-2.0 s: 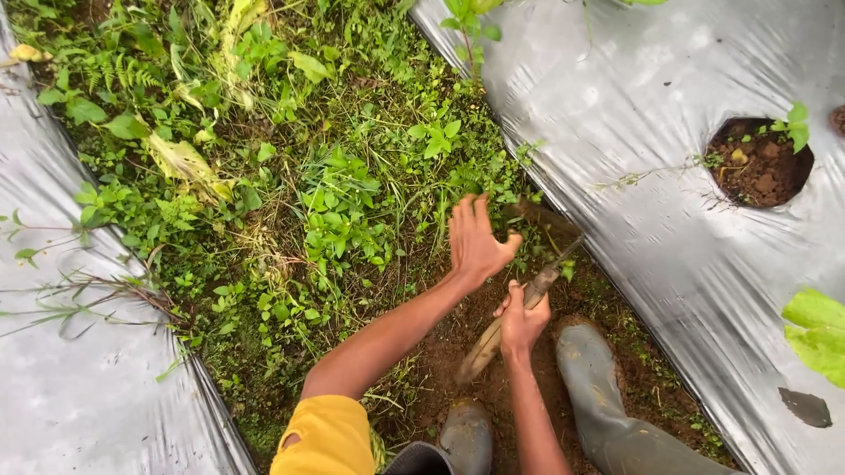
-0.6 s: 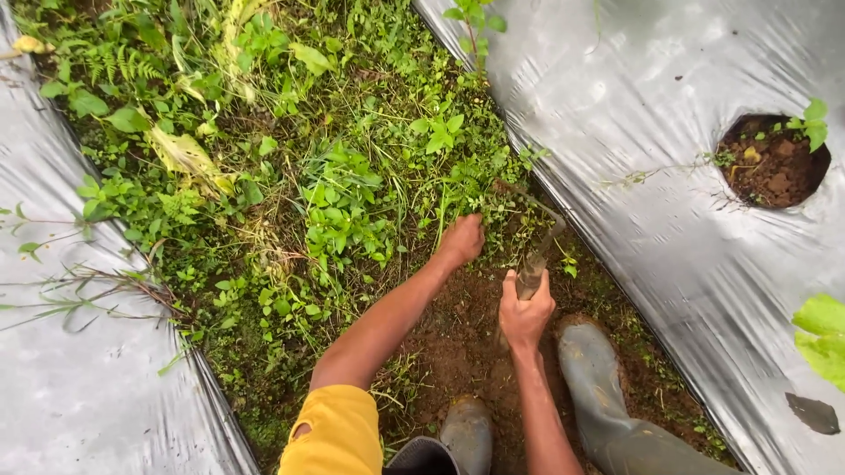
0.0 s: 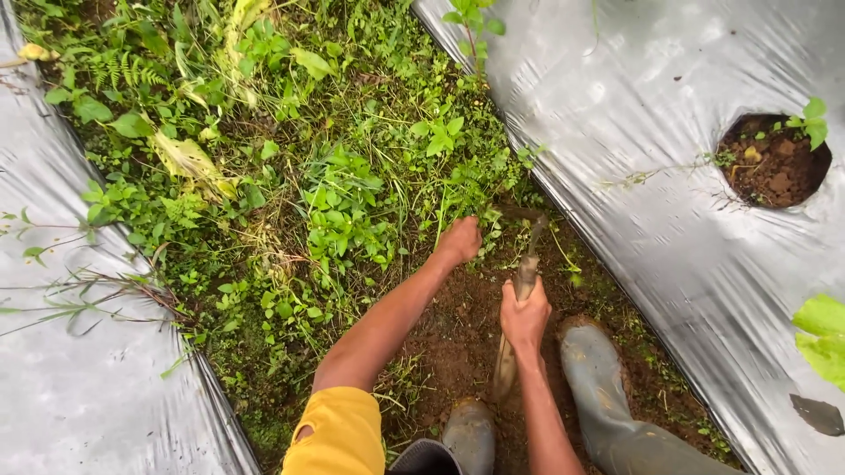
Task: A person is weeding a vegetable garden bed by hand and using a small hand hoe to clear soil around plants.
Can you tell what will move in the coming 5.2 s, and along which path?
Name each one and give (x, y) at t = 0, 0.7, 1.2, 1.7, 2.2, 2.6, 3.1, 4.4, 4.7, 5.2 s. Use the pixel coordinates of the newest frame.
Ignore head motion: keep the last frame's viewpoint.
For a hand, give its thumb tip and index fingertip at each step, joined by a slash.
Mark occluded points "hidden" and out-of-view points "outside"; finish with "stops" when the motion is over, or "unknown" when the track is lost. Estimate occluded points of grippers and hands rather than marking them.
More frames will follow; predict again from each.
small wooden-handled hand hoe: (526, 276) (509, 272) (511, 279) (520, 289) (500, 301) (491, 304) (493, 300) (489, 310) (510, 308) (521, 296)
left hand: (479, 238)/(478, 230) (478, 246)/(475, 242) (498, 243)/(473, 246) (475, 256)/(470, 256) (466, 258)/(466, 253) (458, 251)/(454, 245) (462, 255)/(455, 245) (451, 265)/(440, 250) (477, 260)/(445, 241) (463, 261)/(454, 247)
right hand: (509, 283)/(512, 285) (495, 280)/(498, 276) (494, 281)/(493, 284) (497, 281)/(496, 284) (485, 294)/(488, 302) (478, 296)/(480, 300) (474, 294)/(477, 297) (475, 301)/(477, 308) (486, 299)/(489, 305) (500, 295)/(502, 298)

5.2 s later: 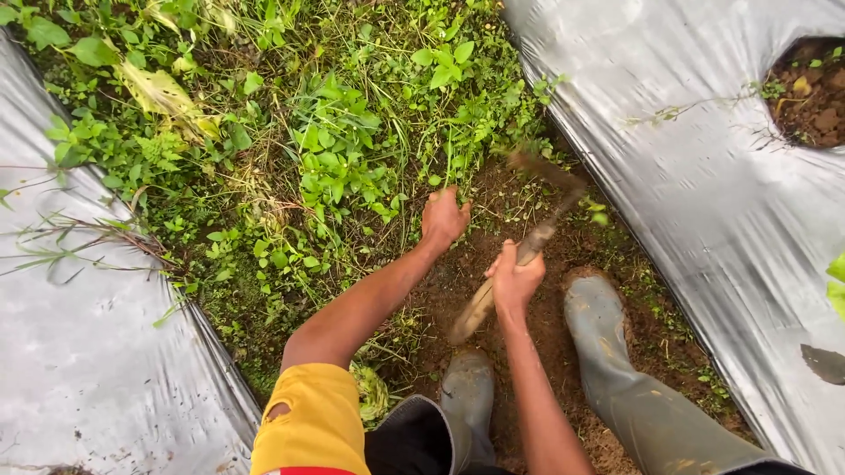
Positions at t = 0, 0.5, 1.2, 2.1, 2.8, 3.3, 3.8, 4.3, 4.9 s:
small wooden-handled hand hoe: (529, 247) (512, 250) (525, 246) (497, 247) (506, 242) (531, 257) (597, 277) (574, 281) (569, 288)
left hand: (468, 211)/(457, 197) (465, 211)/(452, 195) (458, 213)/(448, 199) (449, 214)/(443, 203) (452, 243)/(449, 235) (480, 280)/(477, 254) (540, 226)/(555, 218) (508, 201)/(514, 195) (562, 172)/(556, 167)
right hand: (507, 246)/(508, 249) (496, 259)/(495, 264) (497, 242)/(500, 246) (474, 245)/(478, 250) (481, 236)/(482, 238) (506, 248)/(511, 254) (570, 265)/(569, 275) (548, 272)/(548, 279) (546, 275)/(546, 285)

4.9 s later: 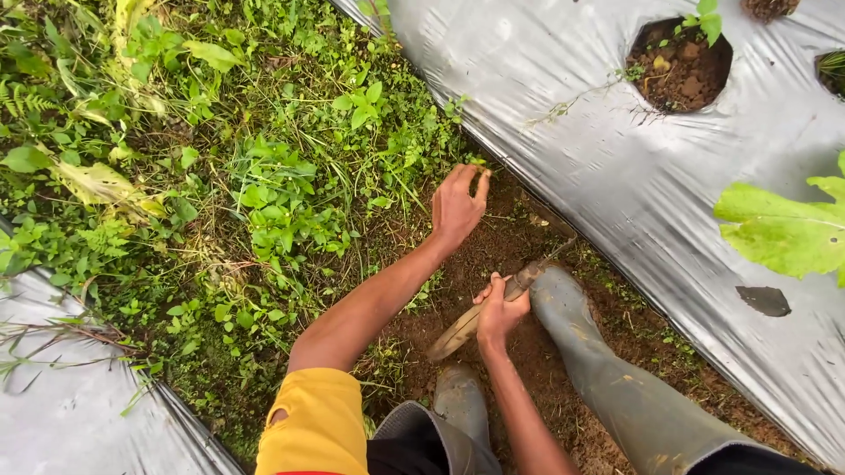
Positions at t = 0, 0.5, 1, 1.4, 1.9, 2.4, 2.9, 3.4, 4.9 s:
small wooden-handled hand hoe: (518, 282) (503, 253) (511, 250) (505, 256) (529, 256) (515, 250) (517, 243) (494, 249) (497, 254)
left hand: (486, 178)/(481, 175) (474, 197)/(472, 203) (469, 200)/(470, 192) (463, 207)/(467, 205) (440, 247)/(438, 247) (472, 206)/(472, 191) (461, 196)/(464, 185) (470, 196)/(468, 197) (464, 198)/(466, 199)
right hand: (495, 275)/(497, 284) (489, 263)/(493, 264) (494, 266)/(498, 260) (495, 266)/(507, 254) (504, 257)/(506, 260) (493, 254)/(493, 259) (495, 247)/(495, 254) (485, 257)/(489, 260) (488, 262)/(491, 263)

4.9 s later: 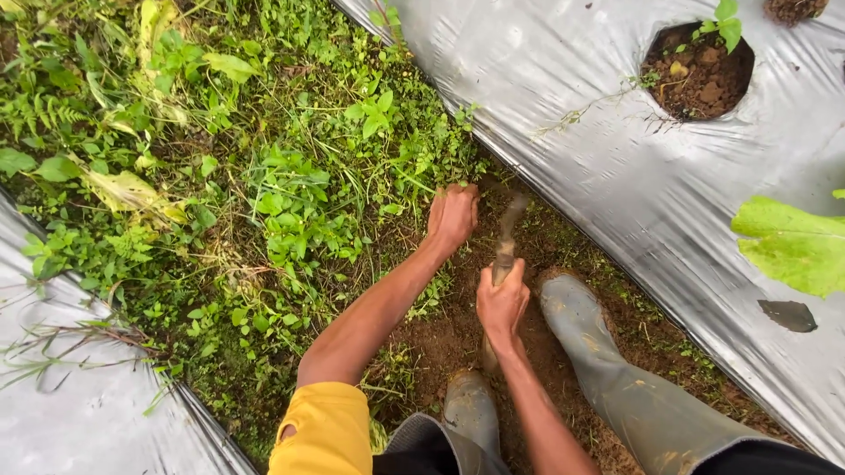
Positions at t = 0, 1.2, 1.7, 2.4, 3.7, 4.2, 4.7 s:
small wooden-handled hand hoe: (503, 260) (524, 274) (511, 273) (510, 277) (491, 291) (478, 302) (487, 293)
left hand: (471, 203)/(473, 203) (482, 209)/(482, 223) (467, 213)/(466, 227) (438, 229)/(441, 239) (426, 272)/(434, 266) (399, 297)/(398, 289) (379, 323)/(380, 315)
right hand: (494, 268)/(497, 269) (502, 278)/(503, 283) (495, 279)/(498, 281) (489, 274)/(490, 280) (467, 284)/(471, 292) (455, 297)/(460, 301) (465, 284)/(470, 291)

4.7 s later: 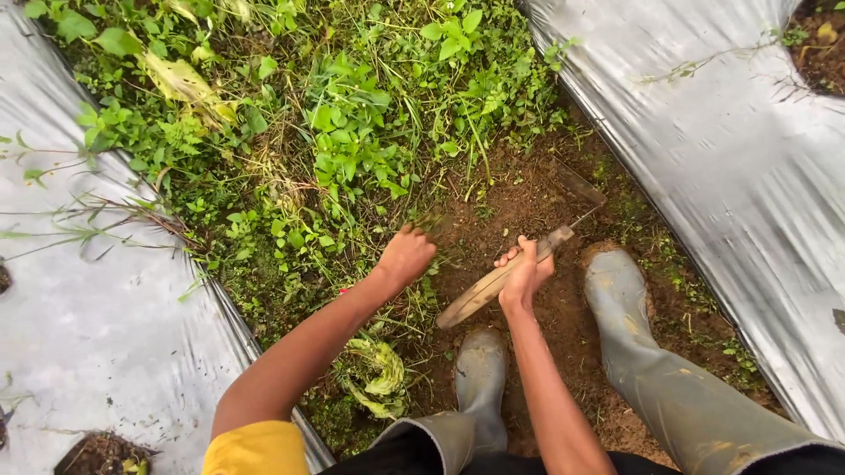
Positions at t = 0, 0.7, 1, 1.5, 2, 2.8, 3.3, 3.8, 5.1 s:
small wooden-handled hand hoe: (543, 248) (505, 239) (512, 239) (522, 237) (516, 245) (485, 248) (481, 240) (478, 241) (498, 253)
left hand: (418, 260)/(420, 252) (442, 228)/(453, 216) (444, 247)/(472, 232) (425, 230)/(432, 227) (447, 204)/(468, 190) (425, 220)/(428, 210) (419, 217)/(424, 213) (413, 221)/(422, 206) (450, 228)/(444, 226)
right hand: (520, 234)/(524, 243) (486, 231)/(489, 235) (489, 230)/(492, 234) (495, 228)/(496, 236) (496, 232)/(496, 242) (461, 243)/(464, 248) (455, 239)/(458, 246) (450, 241)/(452, 247) (486, 276)/(489, 275)

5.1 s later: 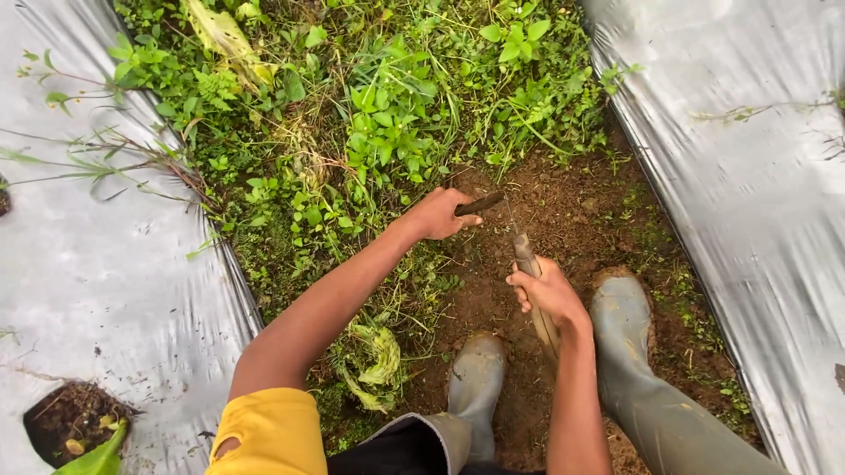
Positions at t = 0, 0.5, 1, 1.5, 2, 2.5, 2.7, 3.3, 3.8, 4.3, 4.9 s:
small wooden-handled hand hoe: (526, 260) (557, 249) (562, 238) (603, 225) (602, 214) (609, 209) (617, 208) (617, 188) (592, 174) (593, 177) (609, 184)
left hand: (478, 228)/(471, 226) (462, 224)/(459, 206) (490, 222)/(492, 223) (551, 181)/(555, 174) (591, 128)/(592, 116) (631, 107)/(647, 89) (611, 101)/(609, 80) (562, 118)/(557, 109) (557, 107)/(556, 109) (548, 123)/(542, 134) (582, 130)/(558, 143)
right hand: (510, 281)/(513, 280) (538, 261)/(540, 263) (539, 226)/(545, 236) (574, 219)/(575, 224) (592, 196)/(595, 203) (592, 199)/(595, 201) (595, 201)/(598, 208) (593, 179)/(592, 188) (575, 178)/(574, 179) (572, 178)/(572, 181) (588, 183)/(587, 188)

